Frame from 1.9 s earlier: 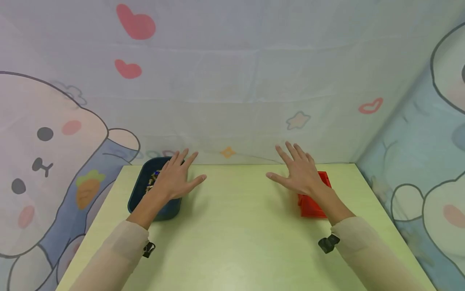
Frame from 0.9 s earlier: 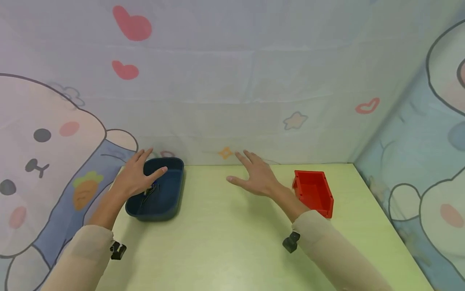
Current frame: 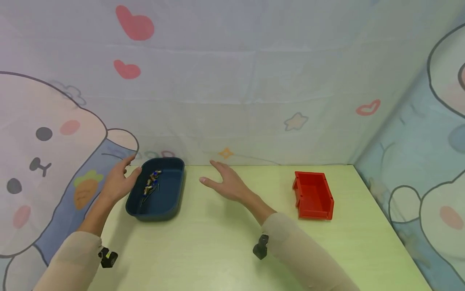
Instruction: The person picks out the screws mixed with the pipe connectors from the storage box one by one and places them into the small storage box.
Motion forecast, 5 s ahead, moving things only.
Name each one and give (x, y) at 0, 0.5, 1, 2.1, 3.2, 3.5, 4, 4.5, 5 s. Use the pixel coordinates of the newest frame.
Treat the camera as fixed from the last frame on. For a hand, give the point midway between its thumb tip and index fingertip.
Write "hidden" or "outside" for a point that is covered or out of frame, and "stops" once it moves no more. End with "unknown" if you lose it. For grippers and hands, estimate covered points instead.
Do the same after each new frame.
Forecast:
dark blue storage box: (156, 189) (156, 189) (156, 189) (156, 189) (174, 183) (183, 184) (203, 184) (223, 184) (238, 188)
small dark screw: hidden hidden hidden hidden hidden (173, 200) (193, 212) (209, 214) (224, 216)
small dark screw: hidden hidden hidden hidden hidden (187, 185) (202, 195) (224, 197) (246, 198)
left hand: (142, 160) (136, 172) (136, 180) (138, 184) (154, 181) (163, 182) (182, 182) (201, 182) (215, 185)
right hand: (207, 168) (199, 172) (191, 178) (178, 192) (196, 190) (206, 189) (224, 190) (244, 190) (258, 193)

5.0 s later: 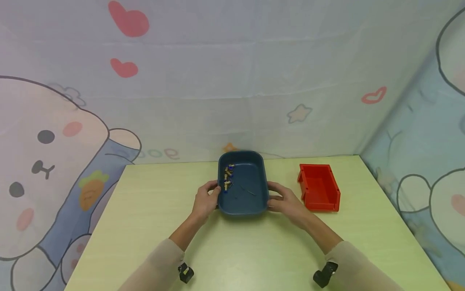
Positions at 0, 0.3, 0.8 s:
small dark screw: (229, 212) (238, 213) (238, 199)

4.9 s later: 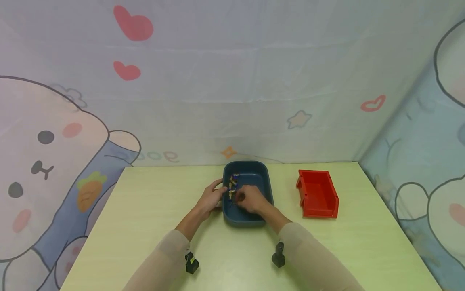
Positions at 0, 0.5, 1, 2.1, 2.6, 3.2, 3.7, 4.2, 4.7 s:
small dark screw: (236, 203) (237, 203) (237, 201) (234, 195) (233, 193) (242, 192) (253, 189) (261, 185) (273, 179)
right hand: (236, 199) (236, 199) (236, 195) (234, 192) (234, 191) (242, 190) (252, 186) (261, 182) (272, 179)

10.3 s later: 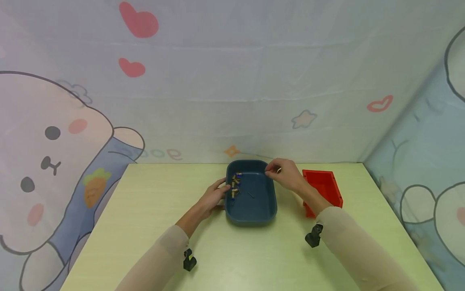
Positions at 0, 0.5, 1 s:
right hand: (263, 171) (256, 172) (249, 174)

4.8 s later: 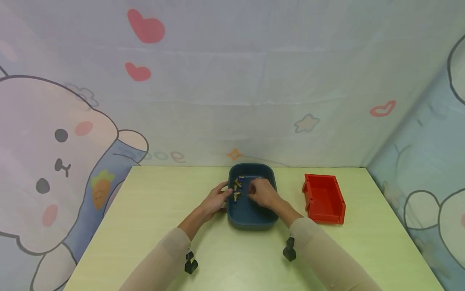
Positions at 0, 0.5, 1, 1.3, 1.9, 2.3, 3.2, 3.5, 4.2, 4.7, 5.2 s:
small dark screw: (253, 200) (252, 199) (253, 199) (252, 199) (251, 201) (248, 197) (255, 187) (260, 186) (267, 184) (273, 182) (281, 182)
right hand: (247, 191) (248, 192) (250, 193) (250, 194) (249, 195) (247, 190) (253, 182) (257, 181) (264, 180) (273, 182) (279, 181)

